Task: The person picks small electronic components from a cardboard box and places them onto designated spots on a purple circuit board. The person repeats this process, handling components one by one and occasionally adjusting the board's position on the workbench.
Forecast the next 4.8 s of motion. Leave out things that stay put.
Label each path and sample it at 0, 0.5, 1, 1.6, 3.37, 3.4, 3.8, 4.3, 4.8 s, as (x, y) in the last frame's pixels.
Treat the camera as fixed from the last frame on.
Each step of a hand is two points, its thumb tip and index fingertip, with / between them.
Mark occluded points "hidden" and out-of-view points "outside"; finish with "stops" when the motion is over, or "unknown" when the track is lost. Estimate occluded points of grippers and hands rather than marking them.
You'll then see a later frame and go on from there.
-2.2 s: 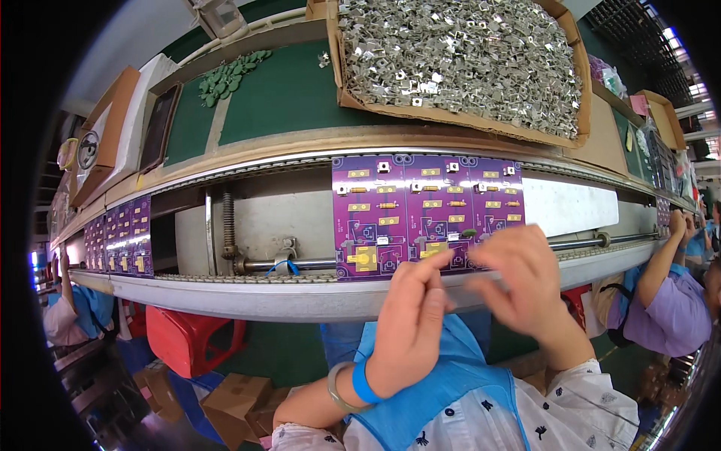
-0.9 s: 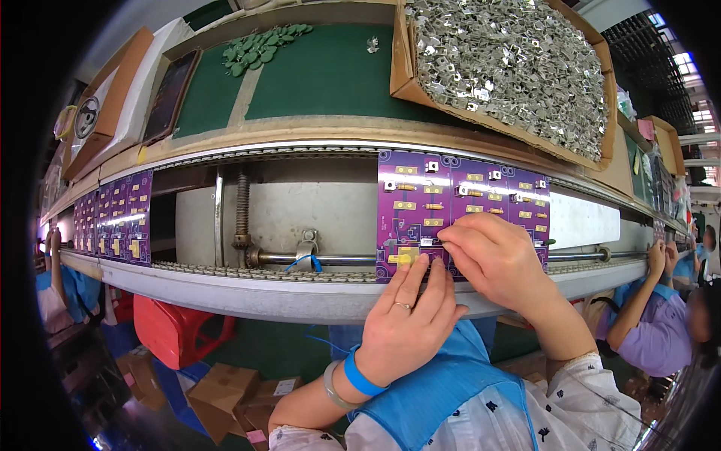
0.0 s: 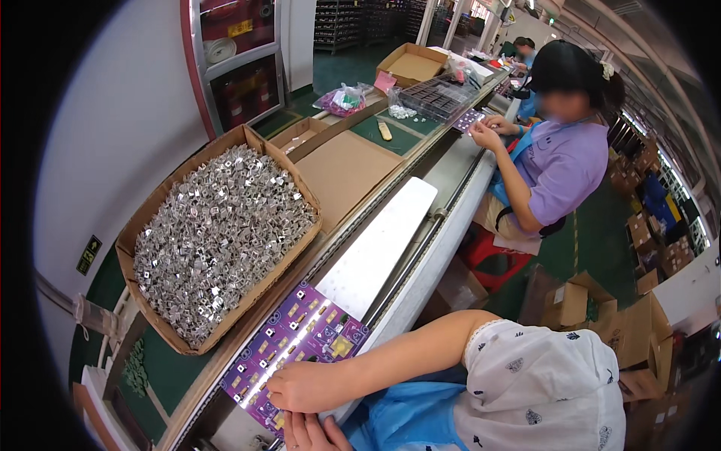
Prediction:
purple circuit board: (295, 355) (294, 356) (309, 336) (405, 212) (438, 171) stops
purple circuit board: outside outside outside outside outside outside (222, 445) (284, 369) (290, 362)
left hand: (326, 415)/(307, 406) outside/(276, 439) outside (328, 423)/(315, 408) outside outside outside (346, 403)/(316, 383) (195, 280)/(188, 270)
right hand: (293, 407)/(288, 399) (281, 424)/(275, 413) (304, 446)/(300, 423) (375, 301)/(386, 286) (348, 345)/(348, 337) (348, 346)/(348, 338) (344, 358)/(340, 347) (269, 297)/(264, 291) (200, 268)/(199, 263)

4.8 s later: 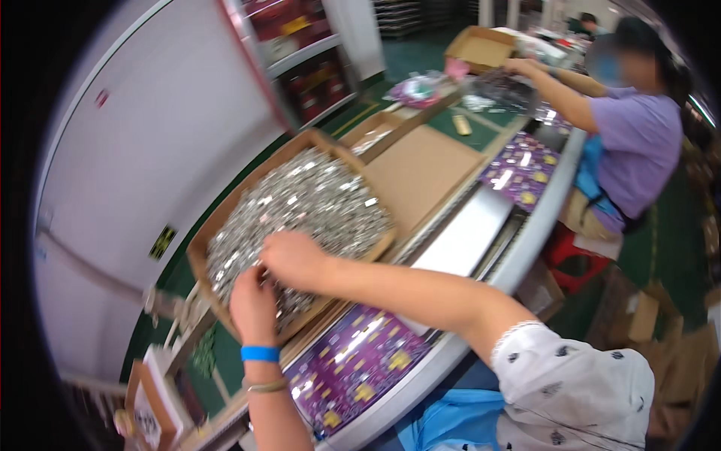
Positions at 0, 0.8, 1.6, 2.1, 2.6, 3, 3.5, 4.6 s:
small metal terminal: hidden hidden (344, 294) (368, 305) (366, 306) (364, 307) (364, 307) hidden
small metal terminal: hidden hidden (310, 315) (351, 338) (358, 330) (354, 336) (354, 336) hidden
small metal terminal: hidden hidden hidden hidden hidden hidden (303, 267) (318, 339)
left hand: (269, 280)/(263, 271) (271, 273)/(279, 267) (305, 321)/(303, 311) (354, 345)/(351, 337) (363, 338)/(357, 332) (348, 342)/(337, 327) (307, 358)/(323, 354) (324, 372)/(314, 358)
right hand: (274, 269)/(274, 265) (290, 276)/(289, 267) (353, 297)/(347, 288) (377, 305)/(372, 301) (370, 298)/(365, 290) (328, 266)/(322, 258) (313, 268)/(307, 260) (341, 334)/(320, 333)

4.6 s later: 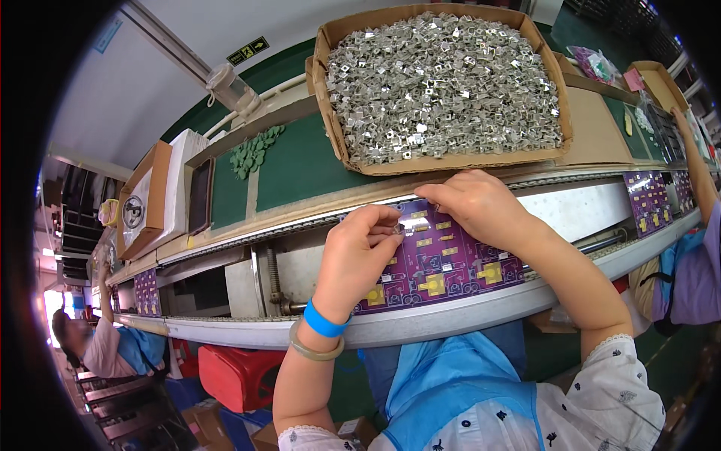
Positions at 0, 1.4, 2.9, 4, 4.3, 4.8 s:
small metal terminal: (421, 197) (424, 205) (441, 209) stops
small metal terminal: (399, 228) (408, 217) (418, 216) stops
small metal terminal: hidden hidden (402, 136) (373, 210) (376, 210) (383, 215)
small metal terminal: hidden hidden (346, 186) (353, 233) (359, 235) (356, 240)
left hand: (398, 238)/(397, 216) (409, 221)/(409, 205) (346, 188)/(346, 171) (349, 241)/(347, 228) (353, 243)/(353, 232) (350, 247)/(352, 231)
right hand: (446, 208)/(423, 192) (438, 212)/(436, 202) (420, 152)/(414, 140) (386, 221)/(376, 216) (388, 221)/(375, 211) (387, 222)/(383, 210)

